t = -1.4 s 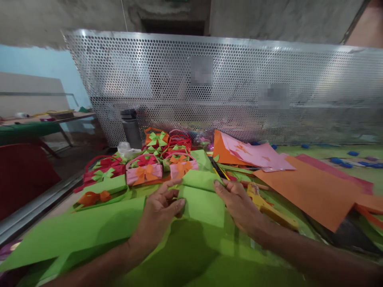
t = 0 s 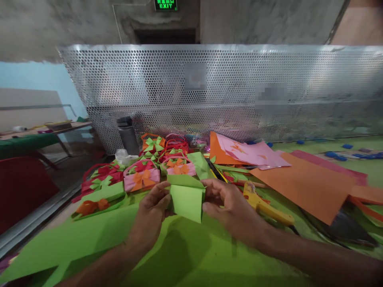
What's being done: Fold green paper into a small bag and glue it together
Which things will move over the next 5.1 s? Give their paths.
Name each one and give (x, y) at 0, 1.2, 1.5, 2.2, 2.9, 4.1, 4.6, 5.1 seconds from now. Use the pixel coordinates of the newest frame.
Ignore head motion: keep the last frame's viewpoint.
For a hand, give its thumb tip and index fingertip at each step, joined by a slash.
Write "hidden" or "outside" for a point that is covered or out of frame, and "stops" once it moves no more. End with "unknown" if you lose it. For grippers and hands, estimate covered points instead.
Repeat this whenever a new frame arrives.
folded green paper bag with flap: (187, 199) (188, 200) (189, 196) (192, 211) (194, 215) (175, 193) (173, 190) (176, 191)
long green paper strip: (200, 165) (200, 165) (200, 165) (200, 165) (200, 165) hidden (196, 158) (192, 257)
left hand: (175, 195)/(171, 185) (176, 197)/(173, 188) (178, 197)/(173, 186) (196, 230)/(194, 199) (189, 231)/(196, 207) (199, 223)/(193, 217) (197, 221)/(195, 203) (186, 262)/(194, 253)
right hand: (202, 207)/(191, 188) (205, 210)/(192, 187) (208, 200)/(195, 183) (206, 212)/(194, 189) unknown

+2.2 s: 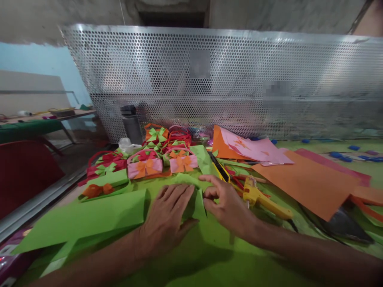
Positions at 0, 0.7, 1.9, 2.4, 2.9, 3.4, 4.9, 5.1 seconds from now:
folded green paper bag with flap: (193, 199) (194, 204) (177, 182) stops
long green paper strip: (202, 159) (202, 159) hidden (199, 149) (195, 238) (186, 240) (179, 241) (172, 251)
left hand: (196, 217)/(195, 188) (190, 218)/(197, 196) (199, 211)/(194, 205) (197, 209)/(196, 193) (186, 244)/(194, 237) (176, 270)/outside (177, 284)/(189, 260) outside

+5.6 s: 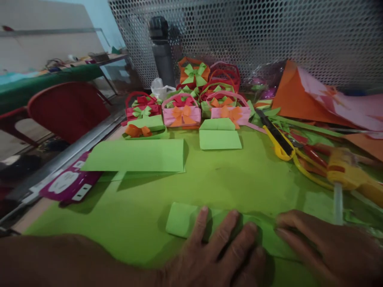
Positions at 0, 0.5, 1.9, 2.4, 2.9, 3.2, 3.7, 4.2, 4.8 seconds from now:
long green paper strip: (230, 230) (231, 230) (222, 227) (221, 226) (215, 222) (219, 222) (229, 212) (238, 215) (238, 215)
left hand: (248, 275)/(261, 253) (247, 275)/(262, 251) (244, 267)/(255, 251) unknown
right hand: (279, 233)/(277, 236) (278, 231)/(278, 235) (303, 228)/(299, 234) (312, 237)/(298, 237) unknown

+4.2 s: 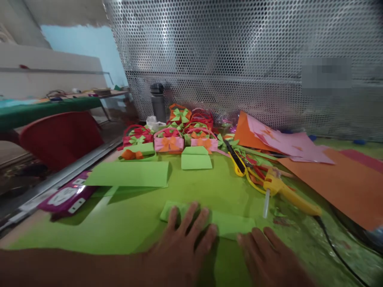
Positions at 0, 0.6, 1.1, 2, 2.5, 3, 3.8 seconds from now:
long green paper strip: (208, 221) (209, 222) (209, 207) (201, 183) (209, 174) (213, 173) (222, 164)
left hand: (200, 259)/(216, 230) (161, 260)/(161, 213) (206, 226)/(208, 208) (191, 185)/(192, 195) (184, 175)/(184, 188) (189, 167)/(180, 180) (218, 168)/(218, 179)
right hand: (254, 252)/(238, 243) (251, 256)/(239, 243) (236, 234)/(242, 246) (212, 193)/(207, 193) (235, 178)/(233, 186) (264, 161)/(259, 171) (236, 171)/(235, 186)

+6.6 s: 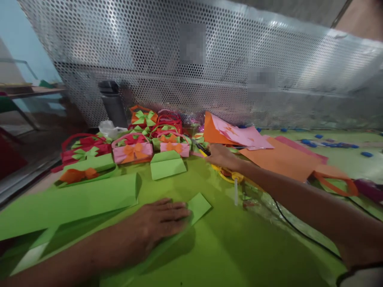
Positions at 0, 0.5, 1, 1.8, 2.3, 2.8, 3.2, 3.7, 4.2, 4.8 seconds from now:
long green paper strip: (174, 233) (182, 224) (180, 225) (181, 225) (179, 231) (176, 234) (175, 235) (174, 237) (172, 238) (175, 240)
black and yellow utility knife: (205, 151) (242, 203) (256, 213) (251, 214) (244, 215) (242, 218) (238, 220) (232, 222) (230, 224) (230, 220)
left hand: (172, 234)/(195, 229) (177, 243)/(194, 228) (172, 240)/(192, 224) (175, 241)/(191, 226) (177, 237)/(197, 225) (175, 238)/(195, 224) (174, 233)/(195, 223) (171, 234)/(197, 222) (172, 234)/(197, 222) (174, 231)/(200, 216)
right hand: (205, 157)/(206, 152) (256, 215)/(242, 205) (271, 235)/(253, 217) (265, 234)/(249, 223) (265, 227)/(245, 215) (269, 229)/(248, 217) (262, 231)/(243, 220) (259, 232)/(239, 224) (255, 233)/(237, 224) (254, 228)/(235, 219)

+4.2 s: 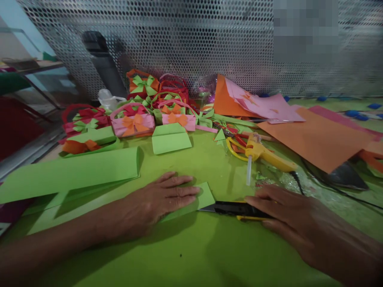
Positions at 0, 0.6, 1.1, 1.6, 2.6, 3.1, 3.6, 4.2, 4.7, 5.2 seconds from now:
long green paper strip: (172, 210) (175, 213) (172, 224) (171, 223) (171, 222) (187, 197) (187, 197) (189, 196) (188, 197) hidden
black and yellow utility knife: (238, 209) (236, 202) (243, 196) (242, 197) hidden (220, 207) (220, 207) (210, 219) (185, 248) (225, 152)
left hand: (173, 206)/(199, 198) (175, 204)/(202, 192) (179, 204)/(206, 189) (166, 214)/(197, 195) (169, 209)/(198, 192) (182, 187)/(209, 174) (156, 202)/(185, 194) stops
right hand: (266, 214)/(244, 203) (264, 208)/(242, 197) (269, 201)/(247, 194) (269, 202)/(246, 192) unknown

